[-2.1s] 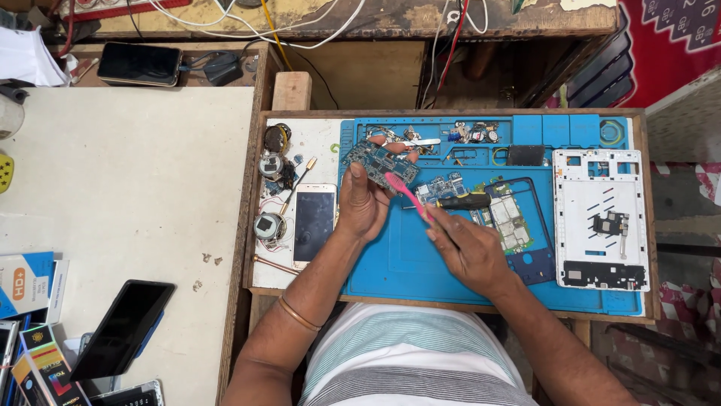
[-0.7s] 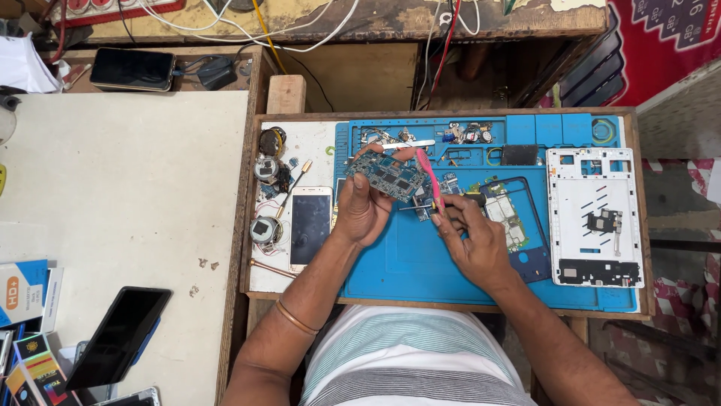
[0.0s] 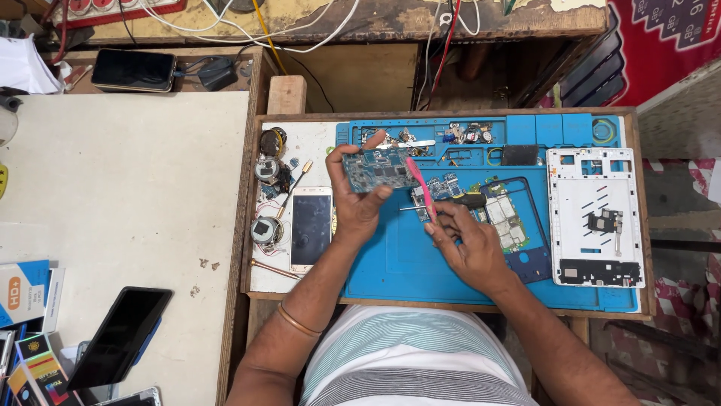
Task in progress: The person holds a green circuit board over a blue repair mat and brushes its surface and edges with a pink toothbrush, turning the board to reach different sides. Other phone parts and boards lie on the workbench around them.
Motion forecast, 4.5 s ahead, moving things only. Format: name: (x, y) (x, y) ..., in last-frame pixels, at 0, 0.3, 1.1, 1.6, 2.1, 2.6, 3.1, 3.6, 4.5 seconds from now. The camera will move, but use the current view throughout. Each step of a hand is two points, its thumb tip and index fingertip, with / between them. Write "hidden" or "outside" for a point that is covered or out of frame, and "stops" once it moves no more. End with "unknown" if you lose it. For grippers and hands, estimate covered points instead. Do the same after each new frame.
green circuit board: (379, 169) (382, 172) (387, 177) (391, 180) (389, 182) (388, 180) (390, 171) (431, 191) (439, 210)
pink toothbrush: (429, 203) (431, 203) (438, 197) (453, 202) (431, 213) (430, 210) (416, 244) (499, 187) (486, 196)
left hand: (387, 191)/(359, 150) (410, 201)/(363, 163) (404, 205)/(361, 168) (389, 197)/(372, 161) (367, 190)/(386, 162) (361, 185)/(385, 160) (369, 180)/(378, 153) (430, 218)/(419, 162) (436, 236)/(433, 176)
right hand: (428, 229)/(433, 208) (429, 226)/(439, 206) (434, 222)/(443, 205) (459, 213)/(448, 203) (430, 234)/(434, 218) (426, 231)/(435, 212) (417, 255)/(422, 238) (477, 205)/(477, 181) (445, 238)/(460, 186)

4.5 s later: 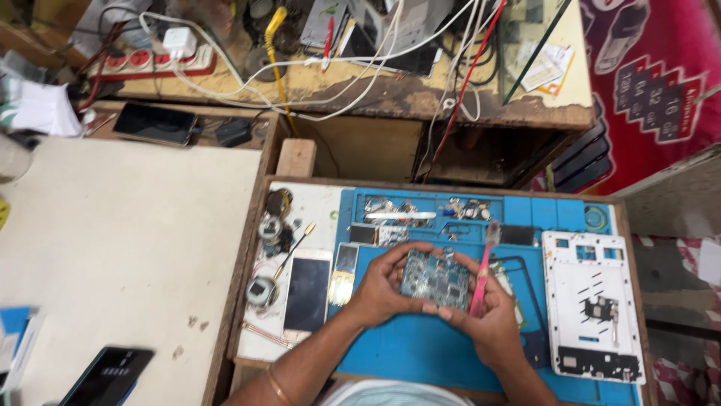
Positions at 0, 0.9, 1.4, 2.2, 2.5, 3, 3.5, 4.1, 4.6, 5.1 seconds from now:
green circuit board: (436, 281) (436, 278) (438, 263) (441, 262) (439, 261) (444, 260) (442, 260) (438, 266) (435, 264) (440, 259)
pink toothbrush: (483, 271) (483, 281) (482, 267) (491, 266) (488, 270) (497, 260) (492, 265) (478, 271) (477, 272) (486, 265)
left hand: (433, 309)/(432, 247) (436, 304)/(432, 242) (434, 271)/(431, 226) (435, 290)/(429, 230) (431, 285)/(420, 226) (438, 293)/(431, 230) (435, 290)/(426, 231) (418, 273)/(409, 242) (418, 273)/(406, 241) (439, 307)/(411, 234)
right hand: (441, 311)/(458, 257) (438, 307)/(462, 258) (440, 290)/(463, 242) (446, 291)/(474, 239) (450, 290)/(475, 247) (465, 275)/(473, 248) (462, 275)/(463, 257) (450, 283)/(456, 277) (448, 288)/(449, 274) (454, 285)/(458, 266)

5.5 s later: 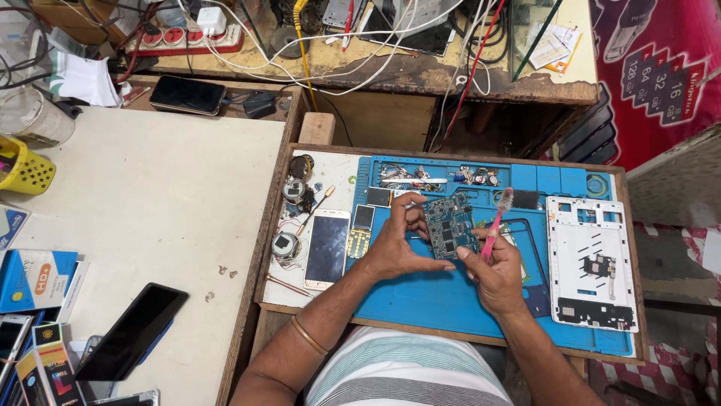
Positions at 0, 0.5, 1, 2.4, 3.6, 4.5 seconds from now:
green circuit board: (451, 226) (450, 227) (448, 227) (457, 223) (424, 230) (417, 230)
pink toothbrush: (493, 230) (492, 231) (492, 231) (502, 227) (462, 241) (455, 240)
left hand: (448, 269)/(424, 196) (450, 272)/(433, 196) (449, 271)/(430, 196) (458, 269)/(441, 190) (428, 275)/(403, 200) (425, 280)/(407, 201)
right hand: (463, 250)/(467, 234) (464, 252)/(466, 234) (463, 252)/(466, 234) (475, 246)/(480, 227) (437, 258)/(440, 238) (432, 258)/(435, 236)

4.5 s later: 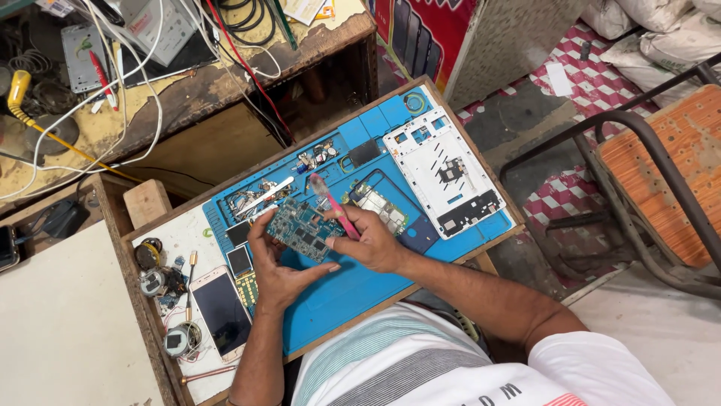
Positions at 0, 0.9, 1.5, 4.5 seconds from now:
green circuit board: (302, 229) (301, 230) (318, 229) (309, 216)
pink toothbrush: (340, 214) (337, 216) (350, 208) (347, 200)
left hand: (336, 267)/(274, 211) (331, 261)/(273, 212) (350, 270)/(291, 209) (259, 316)/(26, 350)
right hand: (330, 243)/(323, 222) (326, 244)/(317, 220) (335, 232)/(331, 214) (328, 229)/(326, 199)

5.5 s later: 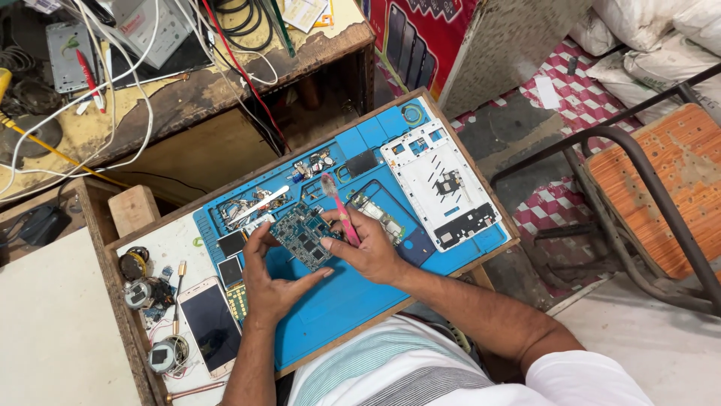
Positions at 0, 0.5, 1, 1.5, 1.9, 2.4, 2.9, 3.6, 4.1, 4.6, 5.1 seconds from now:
green circuit board: (305, 236) (302, 239) (303, 239) (308, 234) (312, 236) (313, 230) (317, 225) (315, 220) (331, 223) (305, 225) (295, 223)
pink toothbrush: (344, 217) (341, 220) (341, 221) (347, 219) (350, 219) (352, 211) (357, 206) (360, 201) (368, 191) (353, 198) (330, 216)
left hand: (328, 273)/(267, 222) (329, 273)/(269, 221) (329, 272)/(271, 224) (333, 270)/(278, 218) (338, 270)/(287, 216) (337, 266)/(282, 212) (336, 266)/(280, 214) (338, 257)/(284, 205) (329, 252)/(312, 217) (325, 246)/(287, 199) (316, 243)/(268, 193)
right hand: (326, 244)/(322, 218) (325, 246)/(320, 221) (324, 247)/(319, 222) (328, 243)/(325, 218) (332, 242)/(328, 219) (333, 236)/(329, 212) (335, 233)/(333, 206) (341, 228)/(336, 204) (350, 215)/(343, 198) (346, 221)/(336, 198) (338, 224)/(325, 205)

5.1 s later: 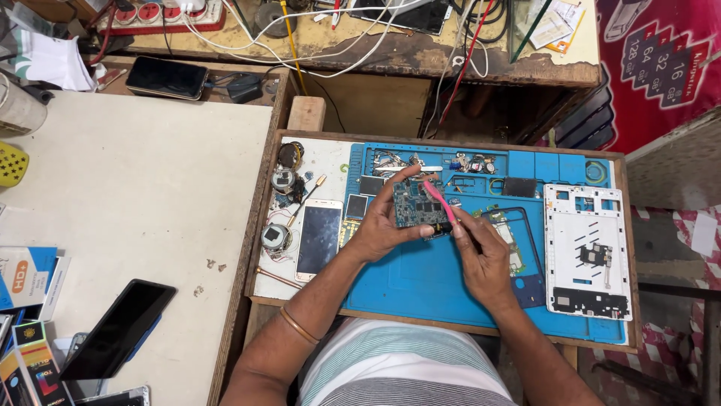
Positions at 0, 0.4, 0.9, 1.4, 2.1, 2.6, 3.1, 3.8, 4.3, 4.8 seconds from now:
green circuit board: (420, 205) (420, 204) (408, 200) (425, 215) (417, 204) (416, 235) (414, 247) stops
pink toothbrush: (453, 219) (441, 235) (449, 223) (447, 230) (447, 225) (471, 231) (465, 254) stops
left hand: (430, 233)/(417, 167) (429, 229)/(422, 166) (419, 219)/(407, 158) (429, 232)/(431, 172) (424, 226)/(411, 169) (419, 261)/(416, 208) outside/(316, 326) (319, 241)/(310, 139) unknown
right hand: (455, 230)/(454, 207) (444, 243)/(438, 221) (451, 231)/(449, 208) (448, 238)/(445, 217) (450, 234)/(447, 212) (477, 244)/(471, 223) (657, 404)/outside (436, 191)/(451, 188) (411, 174)/(426, 173) (415, 169)/(429, 168)

